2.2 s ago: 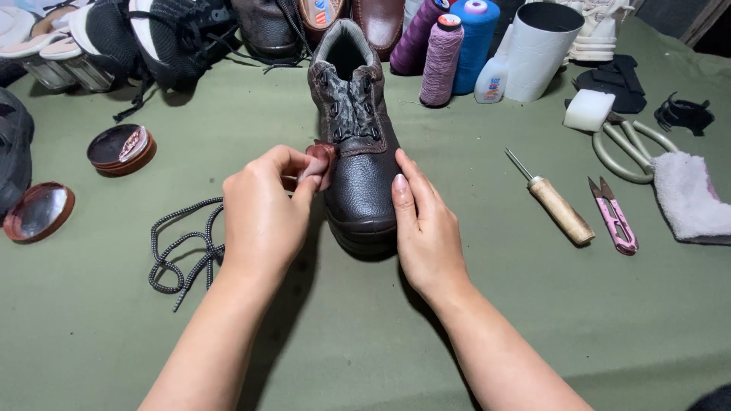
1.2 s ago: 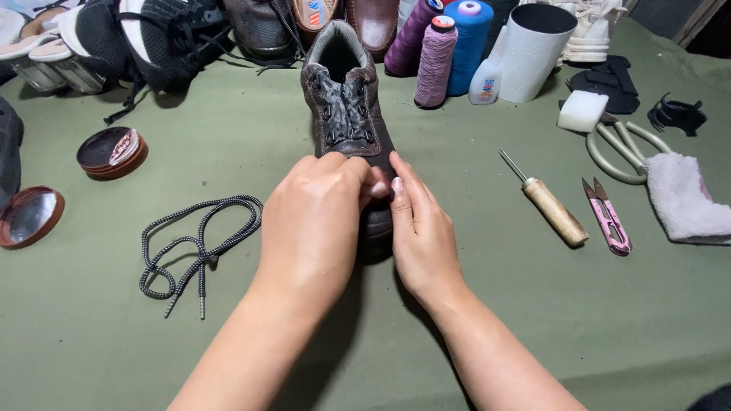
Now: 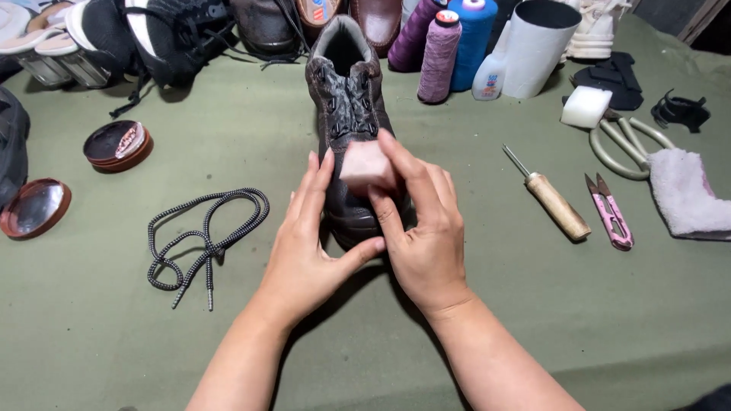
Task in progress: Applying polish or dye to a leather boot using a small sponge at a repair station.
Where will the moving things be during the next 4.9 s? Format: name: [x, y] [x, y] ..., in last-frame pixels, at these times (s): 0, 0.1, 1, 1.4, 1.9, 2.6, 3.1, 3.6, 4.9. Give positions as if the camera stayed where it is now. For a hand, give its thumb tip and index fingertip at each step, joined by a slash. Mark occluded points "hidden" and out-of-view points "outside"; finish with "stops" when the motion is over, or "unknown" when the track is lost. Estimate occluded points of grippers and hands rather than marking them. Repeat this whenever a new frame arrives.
small polish-stained sponge: [368, 167] [384, 165] [386, 180] [385, 180] [399, 175] [383, 171] [373, 165] [388, 144] [368, 178]
left hand: [384, 246]/[330, 154] [387, 263]/[331, 154] [379, 251]/[332, 154] stops
right hand: [374, 191]/[385, 141] [379, 188]/[405, 148] [373, 195]/[403, 180] [372, 193]/[405, 177] [386, 184]/[412, 161] [377, 188]/[388, 168] [352, 173]/[384, 161] [366, 150]/[396, 139] [353, 189]/[367, 168]

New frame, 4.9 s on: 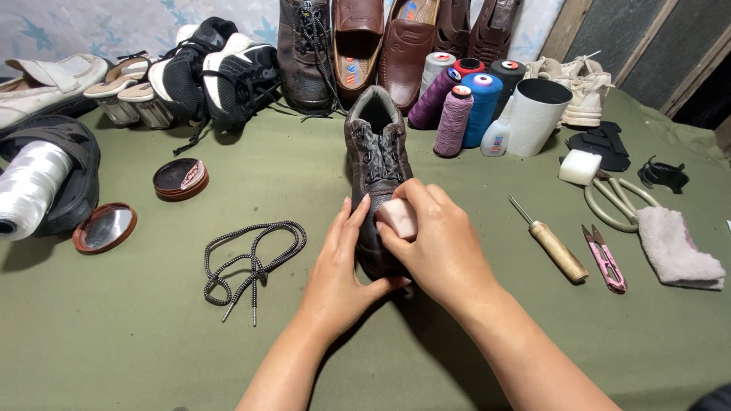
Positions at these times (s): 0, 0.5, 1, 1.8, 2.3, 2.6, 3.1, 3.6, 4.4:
dark brown unlaced leather boot: [379, 180] [376, 180] [380, 181] [381, 182] [382, 179] [381, 177] [401, 195] [390, 206] [397, 210]
small polish-stained sponge: [396, 217] [390, 186] [390, 219] [384, 223] [414, 198] [399, 222] [372, 226] [394, 206] [402, 199]
left hand: [404, 284]/[367, 199] [405, 282]/[368, 199] [394, 287]/[368, 200] [403, 284]/[367, 202] [437, 259]/[365, 192] [412, 259]/[351, 192] [382, 262]/[359, 199] [364, 272]/[334, 211] [400, 307]/[369, 240]
right hand: [383, 225]/[396, 209] [377, 188]/[389, 179] [381, 224]/[388, 217] [377, 227]/[389, 224] [402, 206]/[408, 186] [387, 239]/[385, 209] [365, 244]/[358, 215] [383, 218]/[382, 201] [393, 207]/[394, 187]

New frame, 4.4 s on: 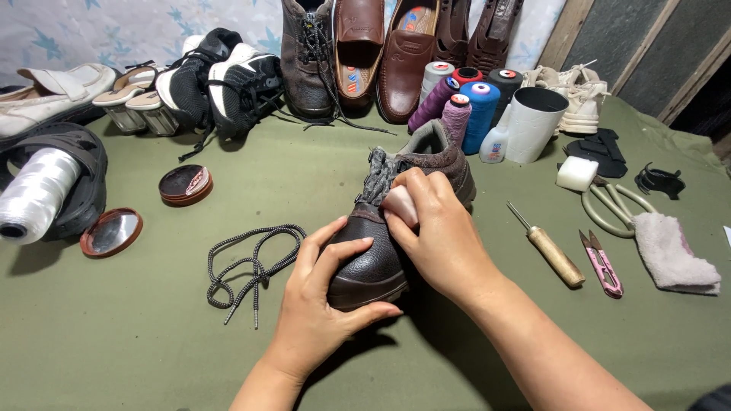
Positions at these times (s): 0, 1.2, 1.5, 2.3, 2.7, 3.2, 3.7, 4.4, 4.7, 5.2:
small polish-stained sponge: [400, 205] [365, 276] [401, 245] [440, 197] [410, 224] [331, 267] [427, 223] [386, 227] [317, 267] [345, 272]
left hand: [398, 311]/[368, 245] [355, 272]/[332, 222] [386, 294]/[334, 222] [387, 291]/[335, 221] [387, 293]/[334, 221] [342, 264]/[330, 221] [387, 291]/[334, 221] [382, 288]/[332, 222] [335, 261]/[327, 221] [338, 258]/[332, 222]
right hand: [391, 213]/[392, 194] [341, 264]/[364, 267] [377, 231]/[395, 233] [416, 189]/[433, 192] [389, 215]/[404, 216] [303, 263]/[327, 245] [398, 219]/[412, 211] [362, 219]/[379, 218] [301, 273]/[319, 249] [324, 262]/[343, 255]

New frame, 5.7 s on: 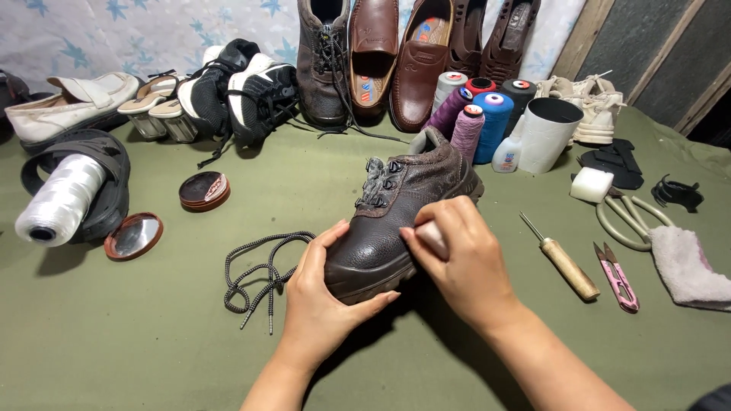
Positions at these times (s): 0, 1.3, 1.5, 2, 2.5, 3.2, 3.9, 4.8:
small polish-stained sponge: [432, 237] [341, 251] [347, 254] [343, 255] [344, 257] [374, 257] [399, 212] [387, 252]
left hand: [394, 295]/[347, 229] [351, 266]/[342, 231] [348, 269]/[344, 230] [353, 274]/[345, 231] [351, 273]/[345, 231] [385, 290]/[346, 229] [390, 289]/[344, 229] [391, 290]/[344, 229]
right hand: [405, 232]/[418, 223] [321, 258]/[339, 242] [331, 262]/[340, 238] [330, 266]/[339, 240] [331, 265]/[339, 239] [356, 269]/[360, 233] [379, 211]/[398, 207] [381, 273]/[366, 246]

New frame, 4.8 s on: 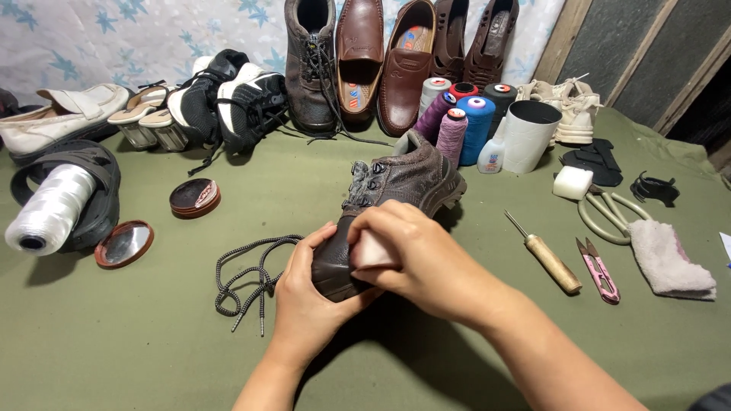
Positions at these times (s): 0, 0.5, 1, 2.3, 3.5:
small polish-stained sponge: [372, 251] [406, 230] [414, 220] [416, 183] [328, 257]
left hand: [378, 289]/[332, 231] [382, 291]/[335, 231] [380, 290]/[335, 231] [380, 289]/[335, 231] [357, 289]/[330, 237]
right hand: [367, 271]/[352, 246] [394, 252]/[385, 222] [404, 241]/[400, 209] [397, 191]/[421, 177] [323, 274]/[327, 248]

